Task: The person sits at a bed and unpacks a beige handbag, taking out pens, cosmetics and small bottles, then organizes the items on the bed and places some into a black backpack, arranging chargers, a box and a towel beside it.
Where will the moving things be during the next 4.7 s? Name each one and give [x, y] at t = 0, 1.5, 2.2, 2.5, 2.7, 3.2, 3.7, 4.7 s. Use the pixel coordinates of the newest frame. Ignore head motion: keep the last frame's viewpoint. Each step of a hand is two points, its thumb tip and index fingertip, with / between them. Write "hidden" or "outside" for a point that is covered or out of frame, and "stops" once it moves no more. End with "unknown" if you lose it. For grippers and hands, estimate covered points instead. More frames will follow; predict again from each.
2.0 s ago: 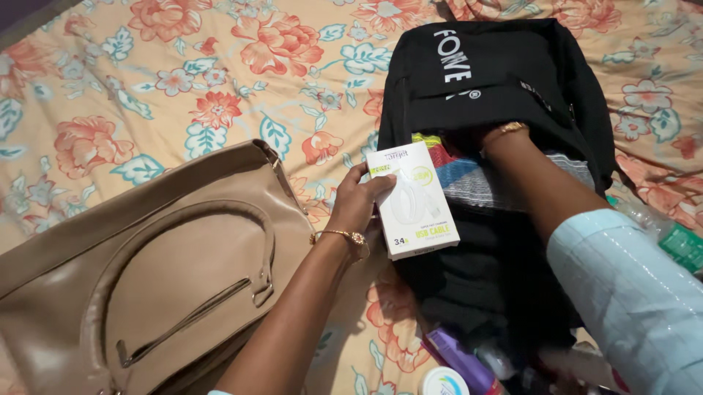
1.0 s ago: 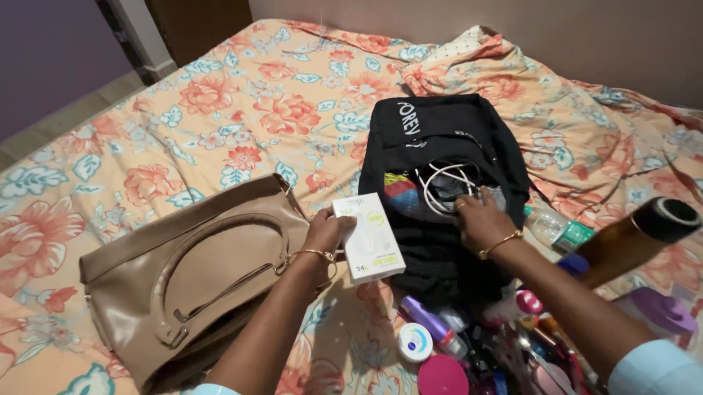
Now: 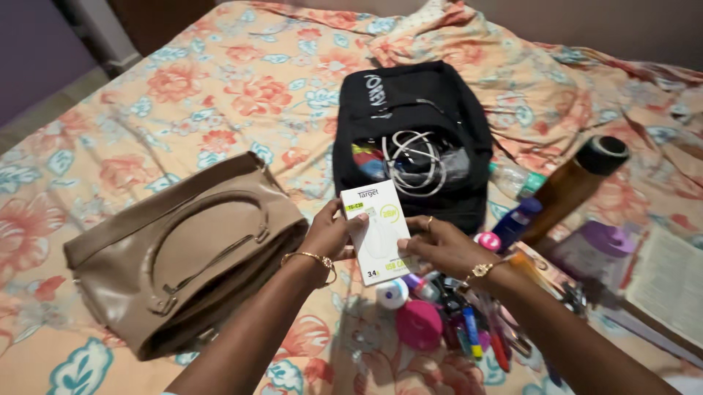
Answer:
white USB cable box: [378, 232] [327, 284] stops
tangled bundle of black and white cables: [414, 162] [398, 152] [410, 150] [410, 147] [408, 148] [408, 149] [410, 153] [338, 189]
left hand: [363, 216]/[354, 205] [351, 206]/[336, 193] [356, 198]/[345, 189] [358, 199]/[348, 190] [359, 199]/[348, 190] [357, 198]/[347, 190] [354, 196]/[344, 188] [291, 231]/[275, 208]
right hand: [401, 241]/[398, 227] [398, 165]/[399, 155] [388, 174]/[404, 138] [396, 172]/[402, 138] [394, 175]/[405, 139] [396, 177]/[405, 137] [401, 180]/[407, 141] [336, 216]/[352, 171]

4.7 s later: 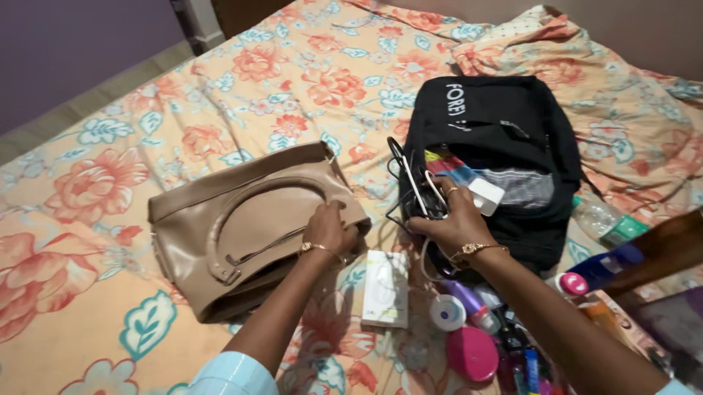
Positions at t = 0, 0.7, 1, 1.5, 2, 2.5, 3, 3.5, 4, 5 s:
tangled bundle of black and white cables: [423, 200] [402, 213] [402, 213] [364, 211] [328, 231] [331, 243] [323, 243] [303, 241] [303, 243] [309, 233]
white charger adapter: [484, 195] [471, 196] [472, 198] [457, 204] [432, 225] [429, 232] [422, 230] [379, 218] [363, 242] hidden
beige handbag: [255, 228] [250, 215] [167, 145] [162, 212] stops
left hand: [357, 230]/[344, 204] [297, 221]/[325, 203] [212, 156]/[238, 133] [316, 206]/[315, 209] [320, 239]/[317, 231] [313, 246]/[307, 238] [304, 247]/[295, 238] [280, 248]/[275, 241] [270, 246]/[265, 239] [413, 184]/[406, 159]
right hand: [413, 225]/[434, 182] [396, 236]/[410, 200] [393, 237]/[407, 199] [348, 231]/[372, 196] [330, 253]/[338, 216] [426, 254]/[422, 212] [420, 254]/[417, 215] [387, 238]/[373, 201] [373, 253]/[349, 227] [486, 170]/[484, 149]

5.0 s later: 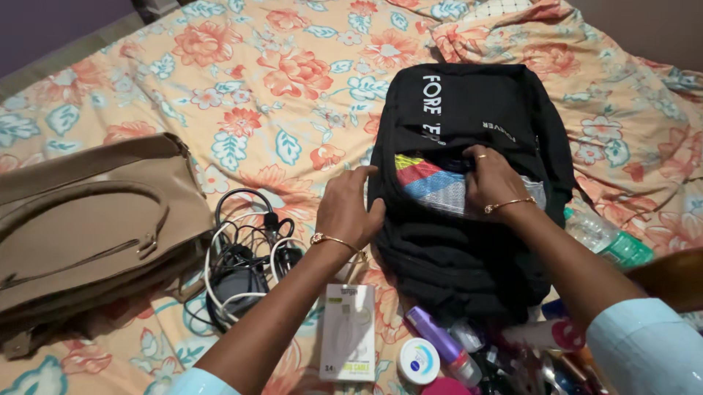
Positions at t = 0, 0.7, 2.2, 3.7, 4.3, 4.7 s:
stack of white tissues: hidden hidden hidden [345, 263] [343, 286] [357, 289]
left hand: [378, 201]/[371, 168] [426, 192]/[409, 141] [415, 211]/[408, 155] [315, 270]/[319, 253] [326, 274]/[325, 257] [330, 294]/[331, 268]
right hand: [470, 177]/[468, 151] [446, 166]/[455, 173] [482, 185]/[479, 170] [400, 322]/[402, 288] [369, 281]/[372, 254] [376, 305]/[378, 280]

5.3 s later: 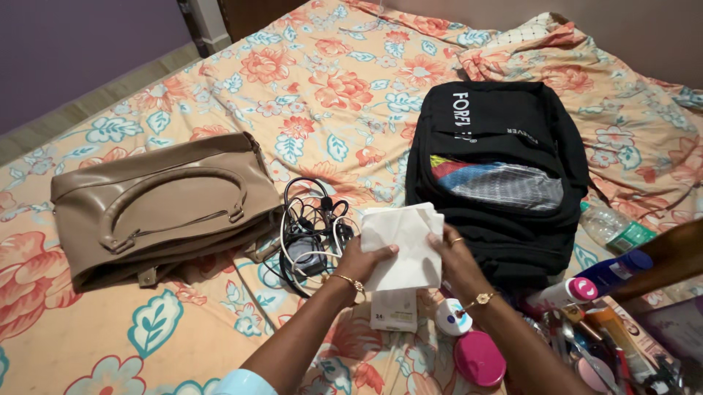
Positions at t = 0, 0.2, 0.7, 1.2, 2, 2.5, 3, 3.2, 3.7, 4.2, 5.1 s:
stack of white tissues: [401, 247] [401, 252] [393, 240] [396, 223] [405, 234] [403, 231] [393, 184] [377, 158] [356, 189] [354, 187] [362, 176]
left hand: [397, 250]/[393, 243] [400, 254]/[395, 244] [394, 243]/[384, 236] [378, 220]/[372, 219] [404, 232]/[400, 223] [384, 238]/[384, 230] [363, 198]/[351, 183] [337, 185]/[323, 169] [327, 193]/[315, 179] [331, 194]/[320, 179] [387, 182]/[377, 165]
right hand: [431, 238]/[429, 226] [435, 224]/[424, 216] [441, 217]/[422, 220] [427, 239]/[426, 239] [432, 211]/[416, 220] [428, 238]/[425, 233] [416, 205]/[415, 195] [398, 180]/[400, 169] [374, 203]/[378, 195] [369, 201]/[383, 194] [479, 195]/[483, 170]

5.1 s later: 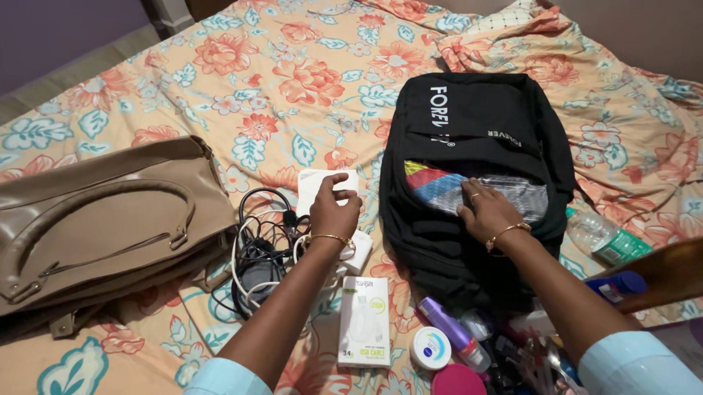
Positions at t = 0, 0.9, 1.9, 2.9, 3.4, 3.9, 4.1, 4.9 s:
left hand: [356, 199]/[345, 179] [361, 204]/[352, 186] [434, 186]/[392, 149] [429, 190]/[389, 154] [399, 202]/[388, 194] [386, 226]/[375, 213] [383, 229]/[371, 216] [418, 239]/[412, 218]
right hand: [460, 208]/[465, 180] [453, 203]/[462, 173] [442, 159]/[447, 165] [480, 158]/[489, 156] [459, 201]/[482, 178] [460, 232]/[465, 198] [466, 230]/[468, 198] [479, 199]/[482, 193]

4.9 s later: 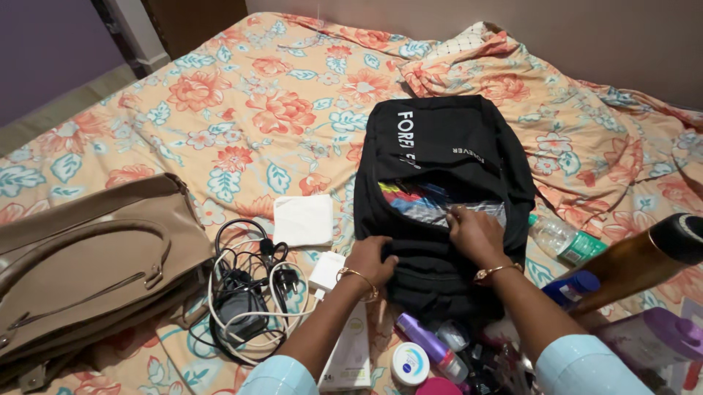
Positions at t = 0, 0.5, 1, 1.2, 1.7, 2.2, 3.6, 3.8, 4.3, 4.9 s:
left hand: [396, 260]/[389, 239] [387, 232]/[378, 225] [388, 215]/[374, 203] [412, 221]/[413, 192] [418, 226]/[416, 226] [414, 237]/[414, 238] [413, 246]/[415, 229] [412, 245]/[415, 227] [413, 242]/[414, 227] [402, 256]/[412, 230]
right hand: [449, 217]/[452, 211] [460, 212]/[462, 209] [460, 209]/[462, 208] [457, 210]/[459, 209] [459, 211]/[463, 213] [513, 169]/[503, 152] [508, 181]/[508, 171] [508, 181]/[508, 171] [521, 184]/[518, 179] [485, 249]/[494, 250]

